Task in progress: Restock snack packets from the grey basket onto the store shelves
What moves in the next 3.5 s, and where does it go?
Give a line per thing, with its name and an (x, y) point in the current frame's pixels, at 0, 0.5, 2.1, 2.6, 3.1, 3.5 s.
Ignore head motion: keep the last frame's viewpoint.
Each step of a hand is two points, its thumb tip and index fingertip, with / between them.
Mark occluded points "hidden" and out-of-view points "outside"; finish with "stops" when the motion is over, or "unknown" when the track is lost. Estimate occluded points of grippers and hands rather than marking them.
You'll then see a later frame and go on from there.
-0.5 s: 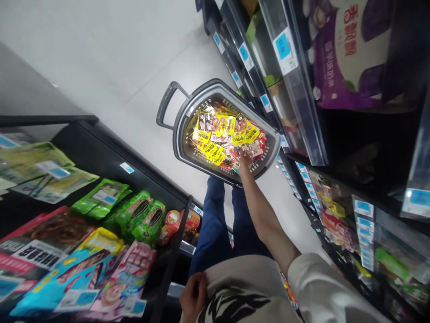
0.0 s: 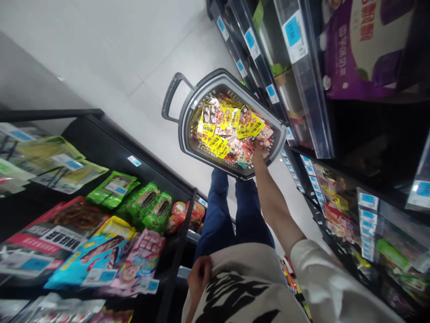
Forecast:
left hand: (207, 262)/(211, 264) (209, 255)/(211, 256) (208, 201)/(206, 197) stops

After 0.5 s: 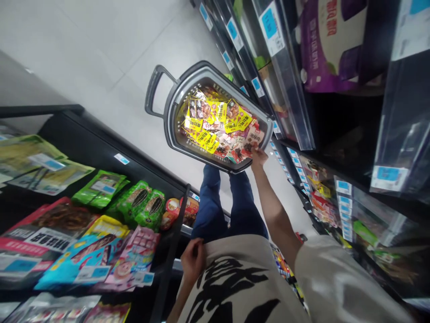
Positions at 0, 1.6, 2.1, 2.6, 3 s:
left hand: (201, 245)/(203, 245) (198, 195)/(197, 191) stops

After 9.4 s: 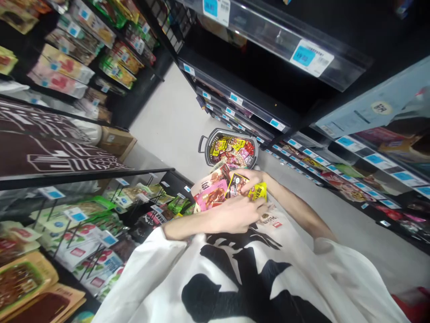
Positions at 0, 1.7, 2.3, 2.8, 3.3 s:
stack of white and red meat snack packets: (269, 219) (198, 166) (204, 197) (243, 226) (283, 257)
white and red meat snack packet: hidden hidden (244, 133) (271, 144) (361, 205)
pink snack packet: (212, 195) (240, 165) (246, 160) (263, 176) (338, 232)
bunch of yellow and cream snack packets: (247, 188) (251, 188) (255, 185) (267, 198) (331, 258)
dark red snack packet: hidden hidden hidden (240, 174) (310, 219)
left hand: (247, 216)/(260, 213) (189, 168)/(185, 157) (200, 204)/(210, 193) unknown
right hand: (242, 191)/(236, 179) (239, 170)/(236, 154) (245, 166)/(244, 151) (266, 182)/(265, 173) (338, 239)/(341, 220)

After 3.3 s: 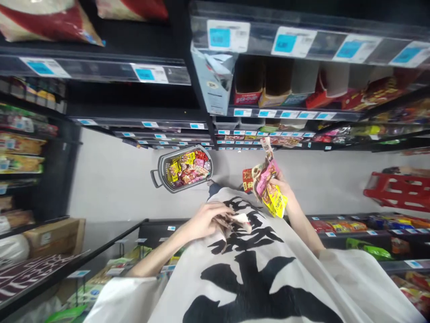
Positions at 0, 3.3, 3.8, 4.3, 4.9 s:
white and red meat snack packet: (267, 148) (273, 180) (278, 180) (289, 178) (287, 196)
pink snack packet: (267, 176) (264, 189) (272, 195) (286, 217) (299, 217)
bunch of yellow and cream snack packets: (273, 197) (269, 197) (282, 209) (297, 238) (302, 239)
dark red snack packet: (248, 180) (255, 181) (261, 192) (272, 211) (283, 209)
right hand: (268, 181)/(267, 166) (268, 189)/(268, 191) (277, 197)/(277, 197) (293, 222)/(290, 210) (303, 221)/(301, 208)

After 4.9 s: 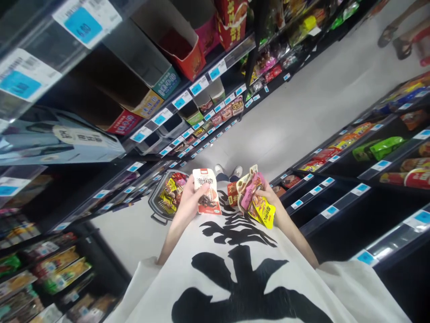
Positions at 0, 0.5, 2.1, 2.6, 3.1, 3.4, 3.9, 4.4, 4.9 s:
white and red meat snack packet: (206, 191) (218, 190) hidden hidden hidden hidden hidden hidden hidden
pink snack packet: (251, 189) (255, 188) hidden (245, 206) (236, 183) (233, 178) (226, 169) (235, 173) (202, 80)
bunch of yellow and cream snack packets: (261, 208) (262, 208) hidden (246, 220) (246, 210) (246, 208) (248, 205) (251, 204) (253, 190)
dark red snack packet: (232, 193) (238, 187) hidden (228, 204) (218, 179) hidden hidden hidden hidden
left hand: (207, 183)/(203, 174) (219, 184)/(215, 180) unknown

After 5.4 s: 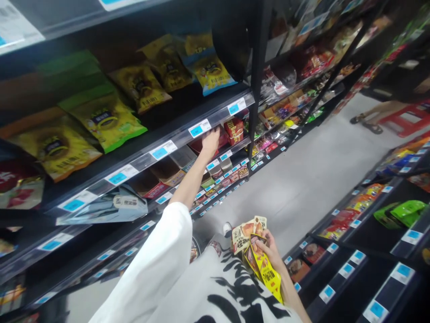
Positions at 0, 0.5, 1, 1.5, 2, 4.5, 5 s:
pink snack packet: (217, 152) (220, 140) (218, 138) (218, 138) (218, 138) hidden hidden
bunch of yellow and cream snack packets: (259, 255) (259, 254) (258, 253) (256, 256) (242, 254) (284, 206) (289, 200)
dark red snack packet: hidden hidden hidden (234, 230) (220, 233) hidden hidden
left hand: (217, 136)/(219, 128) (229, 134)/(225, 134) (242, 223)/(245, 218) (232, 244)/(236, 243) (218, 241)/(218, 234) unknown
right hand: (257, 242)/(264, 240) (257, 241)/(265, 239) (256, 240)/(263, 239) (253, 243)/(261, 240) (240, 242)/(250, 239) (280, 197)/(282, 193) (285, 194)/(287, 190)

